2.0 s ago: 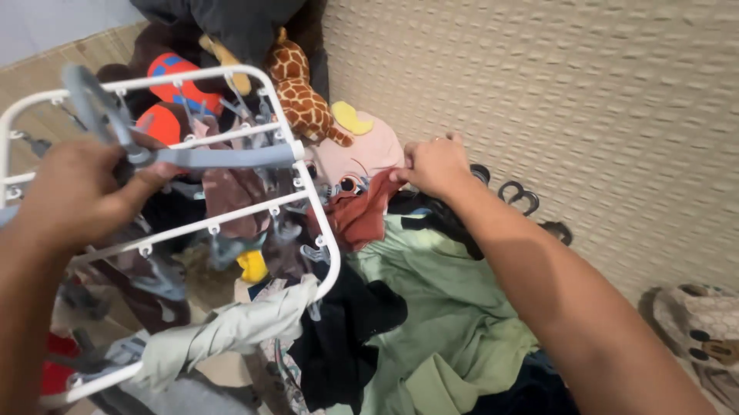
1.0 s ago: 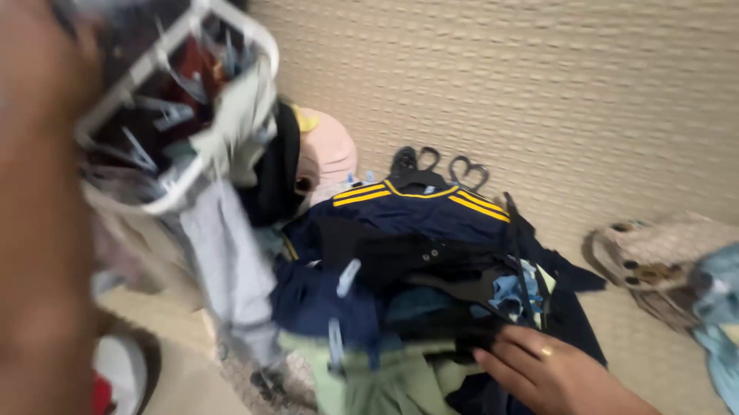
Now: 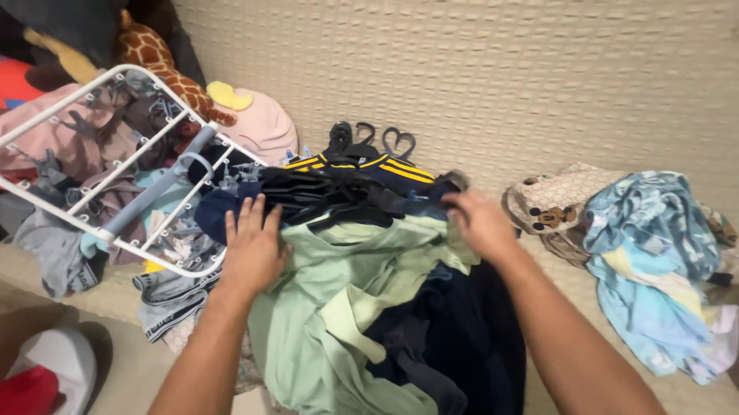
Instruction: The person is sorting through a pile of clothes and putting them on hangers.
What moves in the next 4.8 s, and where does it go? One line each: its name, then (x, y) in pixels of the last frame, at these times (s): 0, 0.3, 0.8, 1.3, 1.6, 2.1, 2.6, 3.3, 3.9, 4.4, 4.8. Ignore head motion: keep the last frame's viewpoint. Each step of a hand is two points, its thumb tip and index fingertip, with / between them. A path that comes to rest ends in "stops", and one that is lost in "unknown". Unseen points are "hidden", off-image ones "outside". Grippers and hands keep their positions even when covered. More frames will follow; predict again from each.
black plastic hanger: (445, 196) (574, 144) (552, 310) stops
black plastic hanger: (352, 217) (359, 217) (370, 299) stops
steel blue shirt: (421, 207) (421, 207) (354, 218) (333, 231) (336, 241) (321, 253) (333, 256) (321, 260) (341, 225) stops
navy shirt with white lettering: (219, 213) (219, 213) (219, 213) (235, 215) (253, 213) (213, 230) (247, 230) (238, 231) (260, 227) stops
bunch of blue and gray clothespins: hidden hidden hidden hidden (422, 201) (395, 233) (384, 229) (220, 169) (549, 302) outside outside
left hand: (289, 248)/(282, 209) (350, 232)/(342, 208) (275, 232)/(247, 208) (203, 205)/(201, 197) (245, 201)/(242, 183) (188, 176)/(192, 169) (227, 214)/(244, 196) (201, 154)/(220, 149) (549, 337)/(544, 323) outside outside
right hand: (447, 219)/(442, 205) (567, 183)/(548, 163) (538, 318)/(536, 290) (408, 197)/(406, 183) (454, 186)/(444, 189) (404, 236)/(404, 244) (389, 238)/(400, 219) (391, 230)/(394, 217) (546, 311)/(505, 293) outside outside

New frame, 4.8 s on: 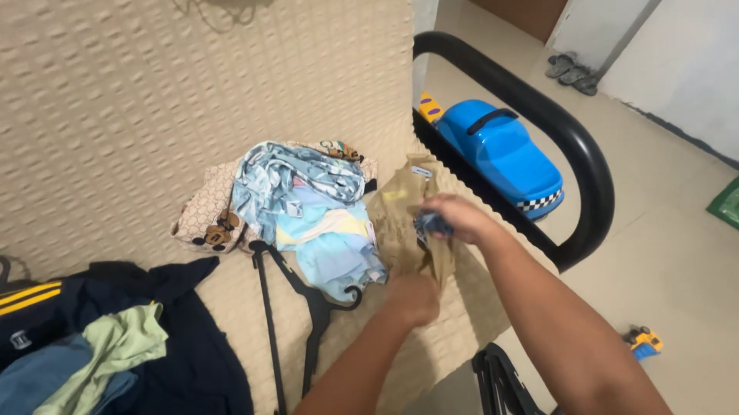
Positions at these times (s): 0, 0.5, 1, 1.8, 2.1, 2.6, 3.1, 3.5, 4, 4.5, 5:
black plastic hanger: (303, 323) (303, 323) (303, 323) (316, 306) (309, 358) outside outside outside hidden hidden hidden
tan plastic bag: (410, 225) (417, 273) (408, 278) (386, 276) stops
bunch of blue and gray clothespins: (433, 224) (413, 294) hidden hidden hidden hidden hidden hidden hidden hidden hidden
left hand: (438, 308)/(425, 294) (440, 375)/(407, 370) (327, 394)/(329, 378) outside outside outside outside/(485, 386) outside outside outside outside
right hand: (422, 201)/(420, 212) (457, 259)/(459, 233) (473, 194)/(475, 195) (295, 319)/(328, 267) (299, 358)/(287, 316) outside outside outside outside outside (6, 317)/(14, 320)

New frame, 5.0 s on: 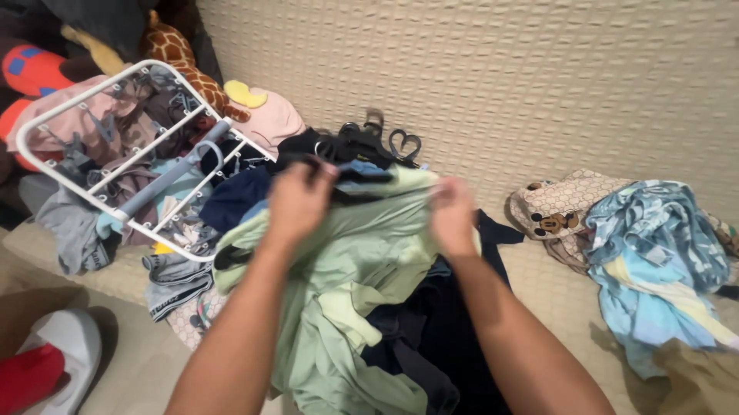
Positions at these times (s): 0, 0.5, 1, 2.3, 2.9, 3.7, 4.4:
sage green shirt: (335, 271) (319, 366) outside outside outside (348, 367) (399, 274)
pale lime green shirt: (375, 282) (392, 189) (386, 199) (363, 270) (354, 324) (426, 305) (478, 235)
black plastic hanger: (341, 184) (394, 133) (338, 150) (333, 125) (339, 116) (328, 202) (179, 246)
black plastic hanger: hidden (340, 156) (290, 140) (311, 100) (324, 128) (313, 173) (166, 266)
left hand: (333, 166)/(320, 170) (336, 95)/(347, 110) (265, 67)/(281, 92) (235, 36)/(300, 39) (232, 21)/(265, 45) (269, 62)/(299, 101) (83, 136)/(85, 99)
right hand: (440, 184)/(436, 188) (333, 229)/(342, 213) (427, 200)/(427, 195) (401, 193)/(396, 166) (355, 262)/(353, 251) (406, 223)/(399, 218) (535, 183)/(545, 162)

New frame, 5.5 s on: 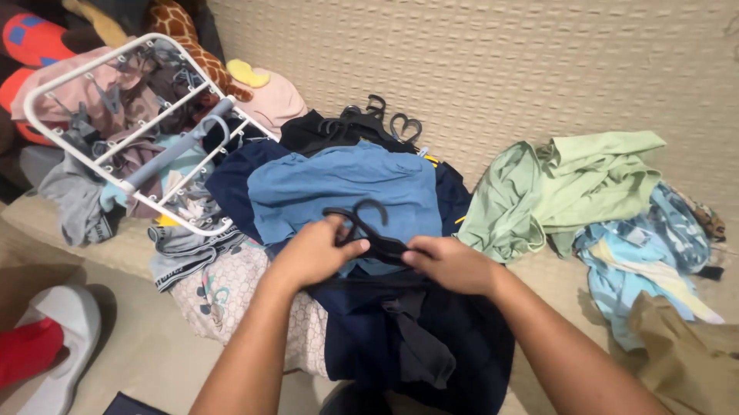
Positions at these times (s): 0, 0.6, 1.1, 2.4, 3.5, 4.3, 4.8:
black plastic hanger: (381, 244) (547, 162) (545, 300) outside hidden hidden hidden
black plastic hanger: (364, 244) (346, 233) (516, 296) outside hidden hidden hidden
steel blue shirt: (344, 196) (344, 196) (344, 196) (344, 196) (343, 196) (353, 192) (396, 289)
navy shirt with white lettering: (237, 184) (237, 184) (237, 184) (237, 184) (237, 184) (236, 175) (405, 228)
pair of black plastic hangers: hidden hidden hidden hidden (330, 175) (347, 167) (346, 203)
left hand: (367, 240)/(355, 221) (339, 218)/(330, 216) (525, 308)/(522, 301) outside (320, 198)/(299, 174) (333, 194)/(338, 154) (352, 172)/(346, 174)
right hand: (405, 263)/(410, 256) (522, 211)/(528, 185) (571, 324)/(600, 282) outside (377, 197)/(379, 180) (387, 199)/(391, 186) (465, 260)/(458, 246)

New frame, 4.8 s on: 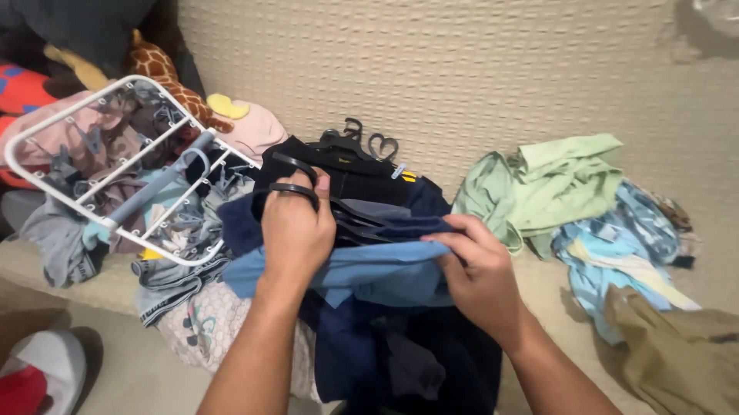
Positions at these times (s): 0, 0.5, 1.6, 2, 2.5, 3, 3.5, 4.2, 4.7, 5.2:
steel blue shirt: (364, 271) (427, 292) (439, 290) (483, 249) (565, 206) stops
navy shirt with white lettering: (381, 228) (352, 320) (345, 299) (446, 178) (527, 144) stops
pair of black plastic hangers: (323, 207) (204, 143) (286, 140) (244, 337) (492, 304) outside outside hidden hidden hidden
green clothespin: hidden hidden (297, 263) (297, 263) (297, 263) hidden hidden (292, 251) (287, 236) (267, 183)
blue clothespin: hidden hidden hidden hidden hidden hidden hidden (402, 246) (407, 221) (422, 168)
gray shirt on black hanger: (375, 210) (375, 210) (375, 210) (375, 210) (375, 210) hidden hidden (337, 225) (341, 213) (344, 195)
left hand: (326, 178)/(321, 181) (186, 153)/(207, 139) (103, 35)/(175, 50) (113, 249)/(152, 256) (514, 233)/(479, 242) outside outside (307, 277)/(317, 260) (279, 240)/(292, 222) (275, 185)/(278, 179)
right hand: (437, 251)/(429, 238) (539, 268)/(539, 262) (389, 307)/(419, 224) (504, 195)/(502, 165) (520, 346)/(534, 283) outside outside (522, 377)/(522, 362) (402, 211)/(405, 220) (438, 161)/(424, 168)

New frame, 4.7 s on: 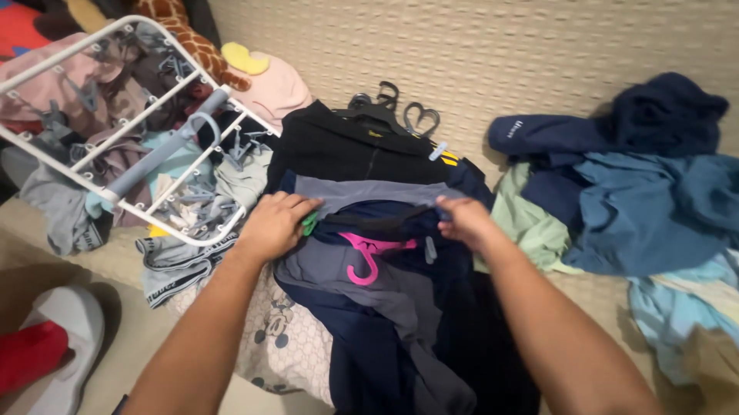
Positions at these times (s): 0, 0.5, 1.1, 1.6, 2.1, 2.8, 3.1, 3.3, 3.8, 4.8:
green clothespin: (309, 221) (289, 158) (259, 201) (235, 233) (277, 234) hidden hidden hidden hidden outside
blue clothespin: (443, 211) (471, 152) (449, 274) (480, 259) hidden hidden hidden hidden hidden hidden
gray clothespin: hidden (293, 217) (293, 218) (230, 206) (278, 226) hidden hidden hidden hidden hidden
gray clothespin: (431, 249) (431, 249) (430, 255) (457, 243) hidden hidden hidden hidden hidden hidden
gray clothespin: (439, 150) (439, 150) (439, 150) (439, 150) (439, 150) (439, 150) (439, 150) (431, 227) (474, 193) hidden
gray shirt on black hanger: (369, 194) (374, 174) (373, 172) (373, 172) (373, 172) (337, 230) (355, 211) (355, 211) (355, 211) hidden
black buttoned garment: (358, 150) (358, 150) (358, 150) (358, 150) (339, 134) (343, 211) (347, 205) (349, 202) (357, 193) hidden
left hand: (300, 225)/(315, 205) (298, 161)/(301, 153) (296, 219)/(278, 222) (227, 205)/(229, 203) (271, 205)/(271, 195) (280, 99)/(286, 92) (286, 178)/(292, 172) (285, 228)/(282, 208) (272, 181)/(271, 172) outside
right hand: (439, 198)/(440, 207) (491, 145)/(472, 151) (426, 252)/(437, 255) (466, 234)/(458, 232) (413, 143)/(421, 121) (419, 237)/(413, 234) (435, 211)/(440, 204) (424, 243)/(437, 227) (487, 192)/(480, 189) outside

